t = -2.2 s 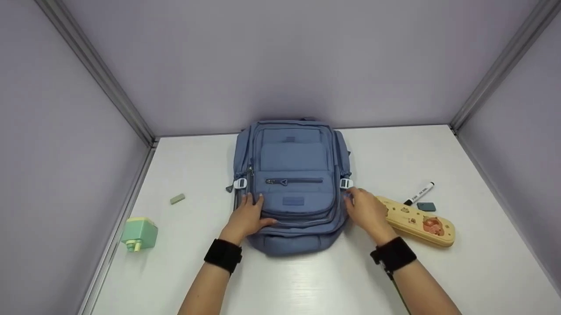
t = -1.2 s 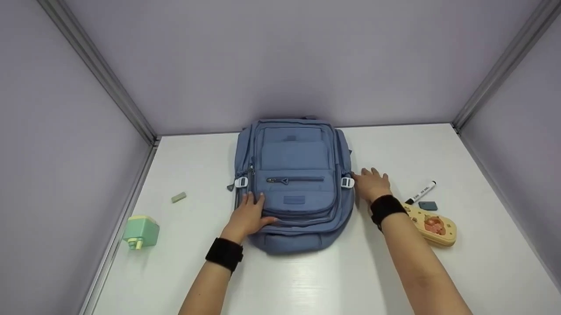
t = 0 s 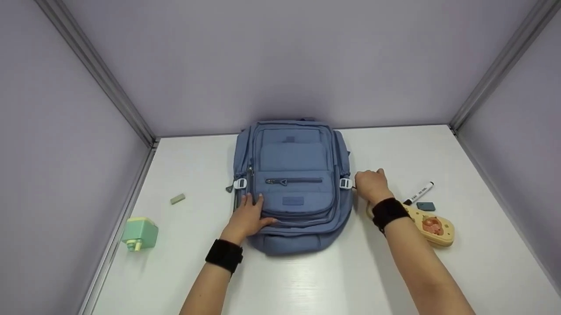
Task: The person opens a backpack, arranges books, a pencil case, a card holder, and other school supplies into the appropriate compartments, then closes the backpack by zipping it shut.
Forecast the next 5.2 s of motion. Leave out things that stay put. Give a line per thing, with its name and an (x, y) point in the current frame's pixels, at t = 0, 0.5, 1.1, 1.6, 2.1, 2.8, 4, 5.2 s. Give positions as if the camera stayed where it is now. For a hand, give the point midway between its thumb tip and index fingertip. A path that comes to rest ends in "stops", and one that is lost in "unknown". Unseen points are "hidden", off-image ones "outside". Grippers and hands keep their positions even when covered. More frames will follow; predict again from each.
right hand: (361, 186) (361, 198) (359, 221) (348, 234) (325, 243) (299, 247) (302, 242) (310, 224)

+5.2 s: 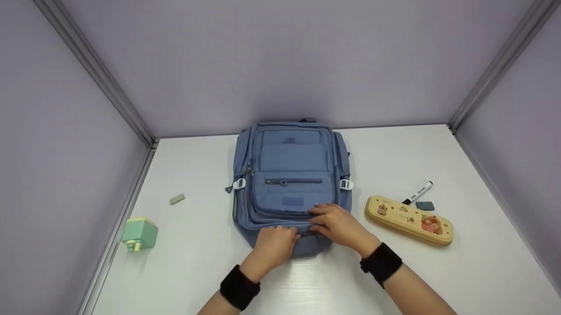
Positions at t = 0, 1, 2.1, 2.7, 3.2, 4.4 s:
left hand: (295, 236) (257, 240) (229, 212) (231, 197) (229, 187) (227, 181)

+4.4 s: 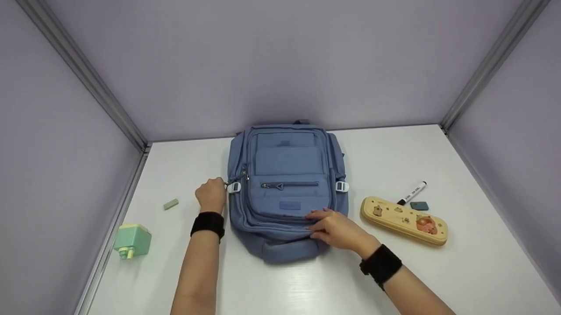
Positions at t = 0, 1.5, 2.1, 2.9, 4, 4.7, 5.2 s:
left hand: (222, 185) (238, 177) (243, 189) (243, 208) (242, 211) (239, 193) (243, 200)
right hand: (309, 232) (298, 212) (298, 212) (299, 212) (299, 212) (298, 210) (289, 211)

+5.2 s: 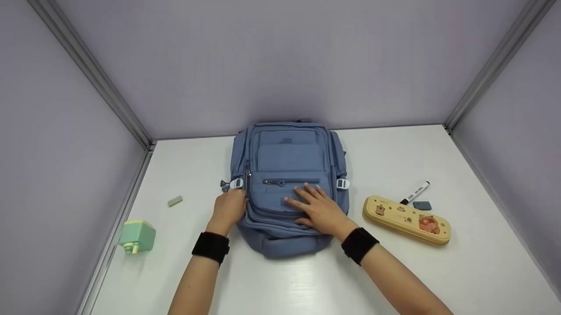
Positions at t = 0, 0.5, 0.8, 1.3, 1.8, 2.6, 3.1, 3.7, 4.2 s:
left hand: (246, 198) (243, 203) (247, 215) (272, 223) (300, 221) (300, 215) (288, 215) stops
right hand: (292, 209) (290, 203) (290, 202) (290, 202) (291, 204) (299, 221) (310, 223) (332, 219) (345, 207)

